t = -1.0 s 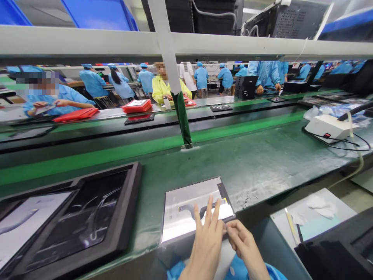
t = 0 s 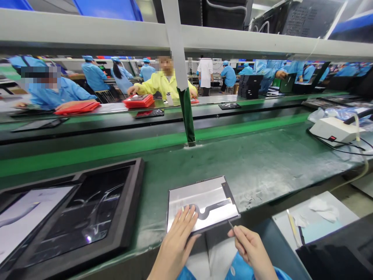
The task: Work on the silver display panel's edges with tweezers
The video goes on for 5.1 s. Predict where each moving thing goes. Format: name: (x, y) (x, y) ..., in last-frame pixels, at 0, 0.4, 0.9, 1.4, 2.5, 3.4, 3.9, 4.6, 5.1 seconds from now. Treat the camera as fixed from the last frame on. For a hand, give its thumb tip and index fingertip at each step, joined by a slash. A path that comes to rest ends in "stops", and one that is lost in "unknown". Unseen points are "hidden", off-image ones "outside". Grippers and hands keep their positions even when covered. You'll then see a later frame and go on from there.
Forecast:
metal tweezers: (233, 228) (239, 225) (247, 218) (261, 213) (289, 202) (259, 203) (258, 203) (265, 215) (231, 230)
left hand: (193, 231)/(199, 212) (194, 230)/(198, 212) (198, 229)/(200, 210) (197, 228)/(200, 210) (198, 228)/(200, 210) (219, 213)/(221, 209) (249, 194)/(248, 199) (236, 188)/(244, 182) (196, 230)/(204, 215)
right hand: (235, 225)/(228, 238) (241, 222)/(233, 234) (250, 216)/(243, 227) (263, 212)/(257, 222) (288, 199)/(280, 203) (257, 203)/(256, 209) (258, 204)/(254, 209) (269, 220)/(263, 219) (233, 238)/(231, 227)

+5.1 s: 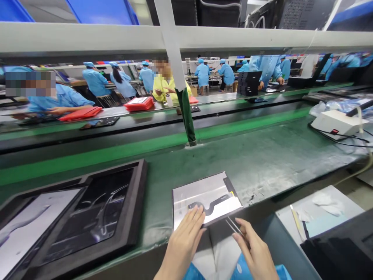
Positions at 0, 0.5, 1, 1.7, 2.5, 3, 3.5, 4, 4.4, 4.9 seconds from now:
left hand: (199, 227)/(207, 212) (208, 228)/(213, 214) stops
right hand: (236, 234)/(234, 223) (237, 232)/(233, 231) (237, 230)/(232, 230) (232, 224)/(232, 238) (235, 229)/(231, 230) (232, 225)/(232, 235) (229, 224)/(232, 235) (230, 224)/(235, 238) (233, 226)/(234, 232) (234, 230)/(232, 232)

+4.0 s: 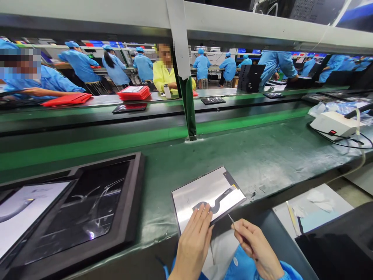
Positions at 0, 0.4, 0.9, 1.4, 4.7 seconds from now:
left hand: (208, 224)/(214, 213) (208, 224)/(213, 213) (208, 224)/(213, 213) (209, 225)/(215, 214) (187, 229)/(198, 211)

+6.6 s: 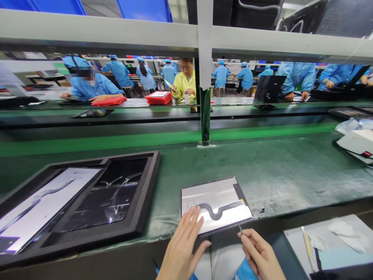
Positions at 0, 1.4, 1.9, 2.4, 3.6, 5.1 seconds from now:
metal tweezers: (241, 231) (270, 220) (253, 232) (235, 240) (234, 235) (236, 242)
left hand: (204, 235)/(207, 218) (257, 192)/(256, 200) (217, 210)/(219, 199) (195, 232)/(207, 216) (195, 233)/(206, 216) (212, 231)/(220, 213)
right hand: (243, 234)/(237, 238) (273, 226)/(268, 226) (258, 240)/(252, 238) (238, 247)/(234, 246) (236, 237)/(239, 255) (238, 235)/(231, 247)

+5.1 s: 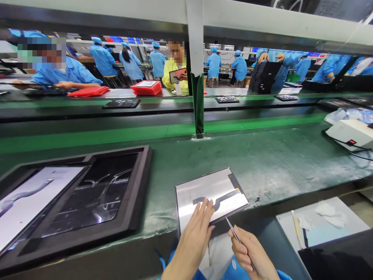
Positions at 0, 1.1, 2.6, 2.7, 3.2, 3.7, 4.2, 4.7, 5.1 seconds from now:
metal tweezers: (233, 231) (228, 228) (229, 224) (229, 225) (240, 217) (242, 219) (261, 212) (267, 214) (237, 229)
left hand: (209, 222)/(217, 205) (196, 227)/(201, 214) (199, 227)/(203, 214) (199, 227)/(203, 214) (200, 227)/(202, 214) (235, 212)/(234, 211) (245, 189)/(245, 200) (248, 185)/(251, 189) (212, 209)/(215, 203)
right hand: (235, 225)/(228, 235) (231, 227)/(227, 238) (232, 227)/(230, 237) (233, 225)/(228, 235) (243, 217)/(237, 229) (245, 221)/(239, 226) (260, 217)/(257, 212) (269, 219)/(263, 222) (239, 234)/(235, 231)

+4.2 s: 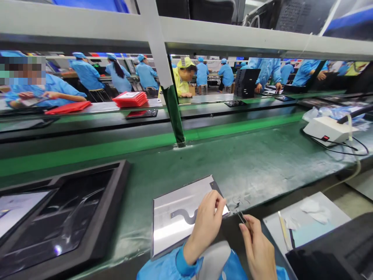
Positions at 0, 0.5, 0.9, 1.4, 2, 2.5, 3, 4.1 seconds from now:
metal tweezers: (242, 219) (246, 221) (217, 242) (209, 240) (208, 239) (206, 239) (206, 240) (210, 239)
left hand: (222, 197)/(222, 209) (225, 192)/(229, 196) (185, 224)/(190, 216) (182, 241)/(187, 224) (183, 241)/(187, 224) (182, 241)/(186, 225) (183, 240)/(187, 224) (183, 242)/(181, 217)
right hand: (240, 225)/(239, 219) (247, 227)/(244, 230) (217, 247)/(215, 244) (211, 249)/(208, 245) (211, 249)/(208, 248) (206, 241)/(209, 255) (207, 243)/(207, 253) (212, 240)/(211, 250)

